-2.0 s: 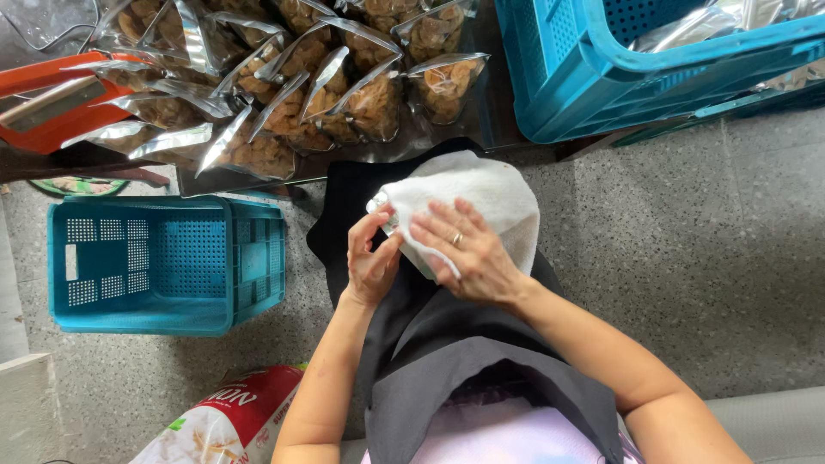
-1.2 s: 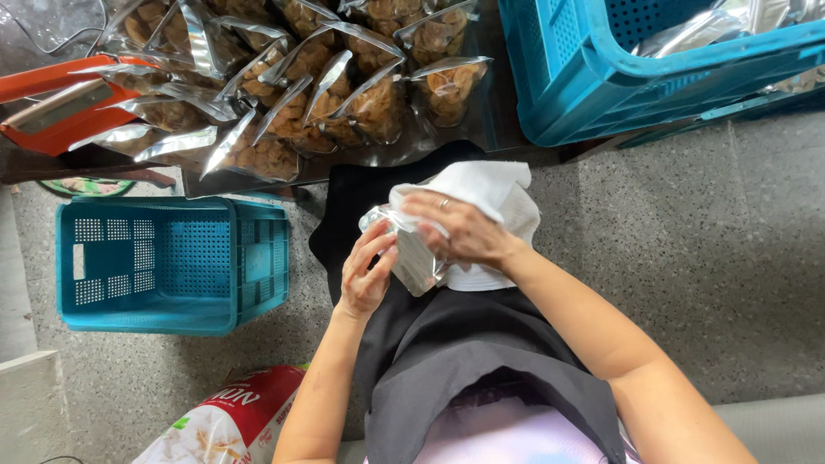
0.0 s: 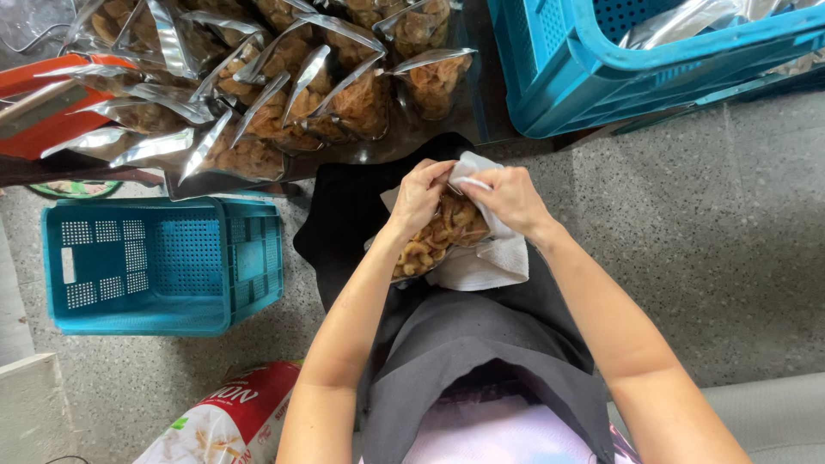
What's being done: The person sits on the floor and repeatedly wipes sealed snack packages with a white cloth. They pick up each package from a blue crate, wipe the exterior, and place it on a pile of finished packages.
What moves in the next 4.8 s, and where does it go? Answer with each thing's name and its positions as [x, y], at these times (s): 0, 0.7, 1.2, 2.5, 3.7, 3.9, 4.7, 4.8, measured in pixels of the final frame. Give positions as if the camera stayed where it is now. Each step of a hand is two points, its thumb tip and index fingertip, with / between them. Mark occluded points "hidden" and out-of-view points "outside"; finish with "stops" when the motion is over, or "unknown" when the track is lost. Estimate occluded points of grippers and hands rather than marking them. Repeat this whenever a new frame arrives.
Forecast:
white cloth: [490, 245] [492, 248] [496, 246] [508, 241] [484, 255] [488, 257] [502, 248] [500, 248]
left hand: [447, 179]/[453, 163] [451, 178]/[454, 167] [441, 172]/[443, 164] [469, 179]/[463, 183] [463, 188]/[454, 145] [452, 186]/[445, 151] [453, 174]/[458, 172] [453, 173]/[458, 172]
right hand: [463, 191]/[463, 187] [462, 183]/[465, 180] [511, 244]/[506, 239] [498, 193]/[502, 189] [485, 189]/[480, 179] [465, 186]/[478, 179] [461, 176]/[458, 176] [463, 179]/[461, 177]

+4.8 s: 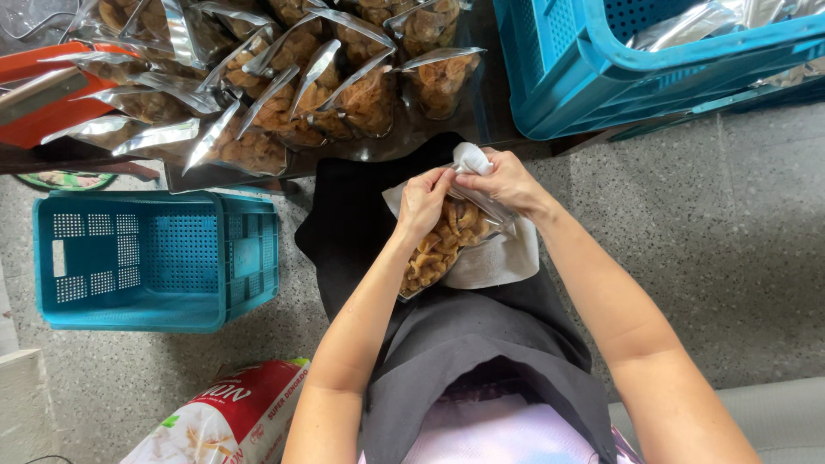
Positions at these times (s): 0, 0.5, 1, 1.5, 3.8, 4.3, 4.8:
white cloth: [498, 247] [504, 248] [498, 252] [504, 248] [490, 223] stops
clear and silver snack pouch: [445, 236] [445, 231] [446, 234] [445, 229] [360, 113] stops
large blue plastic crate: [663, 49] [663, 49] [663, 49] [663, 49] outside outside outside
left hand: [452, 172]/[457, 171] [460, 168]/[462, 177] [458, 171]/[461, 169] [457, 170]/[459, 173] outside outside outside
right hand: [462, 178]/[460, 176] [503, 226]/[506, 225] [465, 186]/[467, 177] [500, 226]/[503, 221] unknown

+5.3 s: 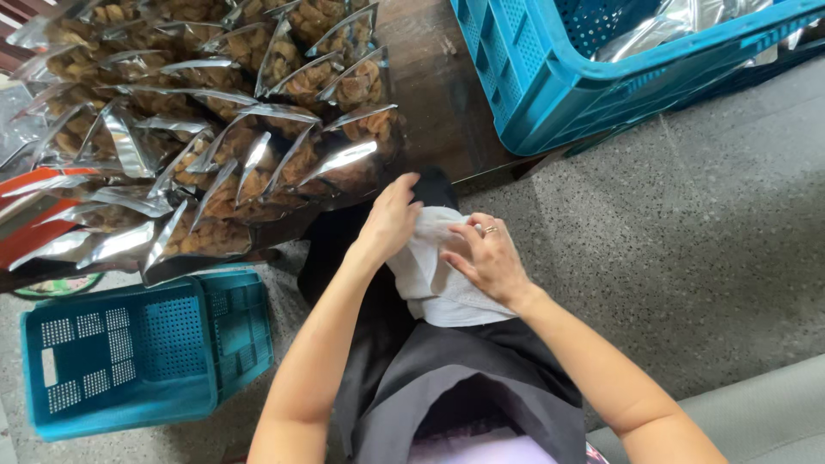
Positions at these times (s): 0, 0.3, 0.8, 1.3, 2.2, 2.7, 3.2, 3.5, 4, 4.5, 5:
white cloth: [438, 271] [469, 260] [504, 268] [537, 235] [529, 244] [541, 227] [543, 215] [555, 221] [562, 221] [608, 237] [540, 248]
clear and silver snack pouch: hidden hidden hidden hidden hidden hidden hidden outside outside [495, 220] [471, 239]
left hand: [419, 202]/[413, 174] [428, 258]/[413, 255] [480, 273]/[455, 255] [500, 238]/[493, 228] [451, 245]/[427, 229] [464, 226]/[460, 202] outside outside [493, 4]/outside [447, 241]/[444, 239] [455, 251]/[458, 243]
right hand: [441, 256]/[453, 223] [432, 248]/[441, 216] [497, 230]/[487, 215] [499, 219]/[504, 183] [634, 185]/[608, 185] [651, 191]/[619, 186] [611, 190]/[579, 193] [637, 189]/[600, 188] [712, 182]/[662, 167] [758, 240]/[661, 185] [492, 213]/[511, 219]

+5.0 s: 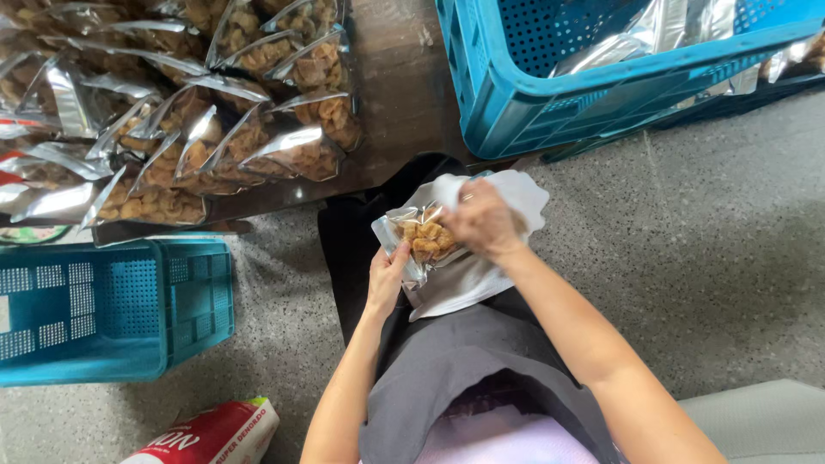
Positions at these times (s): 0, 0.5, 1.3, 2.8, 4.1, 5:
white cloth: [490, 251] [469, 212] [545, 222] [461, 226] [478, 212] [488, 214]
clear and silver snack pouch: [423, 235] [408, 245] [460, 229] [412, 240] [429, 251] [439, 246]
left hand: [404, 245]/[411, 238] [410, 246]/[411, 232] [415, 257]/[419, 247] [407, 230]/[407, 227] [422, 248]/[425, 246] [424, 243]/[425, 243]
right hand: [442, 211]/[463, 219] [433, 274]/[416, 244] [677, 204]/[617, 182] [504, 241]/[472, 238] [437, 232]/[432, 223] [537, 182]/[510, 185]

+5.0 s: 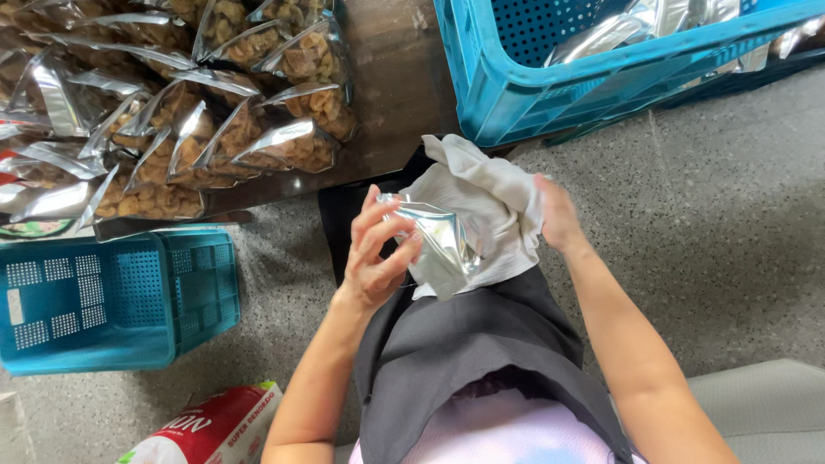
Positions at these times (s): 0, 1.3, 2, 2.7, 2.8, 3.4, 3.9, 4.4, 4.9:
white cloth: [487, 206] [474, 222] [520, 220] [507, 222] [507, 222] [501, 232] [500, 238] [498, 241] [492, 251]
clear and silver snack pouch: [436, 242] [440, 243] [445, 234] [446, 233] [446, 233] [448, 237] stops
left hand: [421, 239]/[421, 240] [452, 187]/[454, 180] [461, 181]/[452, 170] [474, 178]/[469, 178] [474, 178]/[470, 177] [484, 184]/[471, 177] [480, 180]/[472, 182] [478, 184]/[476, 178] [476, 185]/[470, 166]
right hand: [537, 172]/[510, 176] [474, 200]/[483, 208] [601, 192]/[560, 189] [527, 176]/[519, 169] [526, 174]/[515, 171] [497, 189]/[490, 180] [490, 186]/[484, 177] [485, 193]/[482, 177] [487, 204]/[494, 177]

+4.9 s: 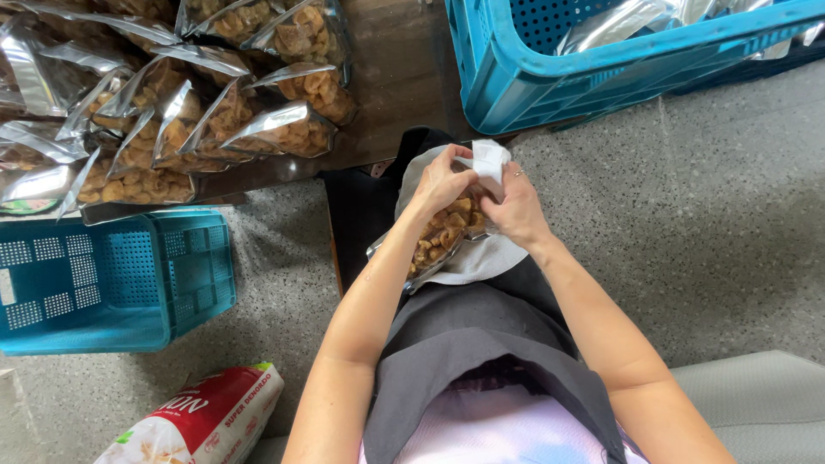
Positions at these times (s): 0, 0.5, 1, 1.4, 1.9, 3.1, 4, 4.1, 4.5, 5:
white cloth: [487, 245] [484, 248] [486, 251] [489, 248] [492, 252] [486, 248] [455, 214] stops
clear and silver snack pouch: [445, 232] [435, 235] [436, 239] [437, 236] [443, 236] [438, 244] hidden hidden hidden outside
left hand: [473, 177]/[467, 157] [453, 174]/[453, 163] [455, 173]/[457, 171] [458, 169]/[456, 168] [461, 173]/[461, 174] [459, 187]/[460, 180] unknown
right hand: [483, 197]/[491, 169] [469, 182]/[476, 167] [467, 187]/[470, 176] [463, 185]/[468, 176] [473, 196]/[478, 185] [488, 231]/[501, 223] outside outside outside outside

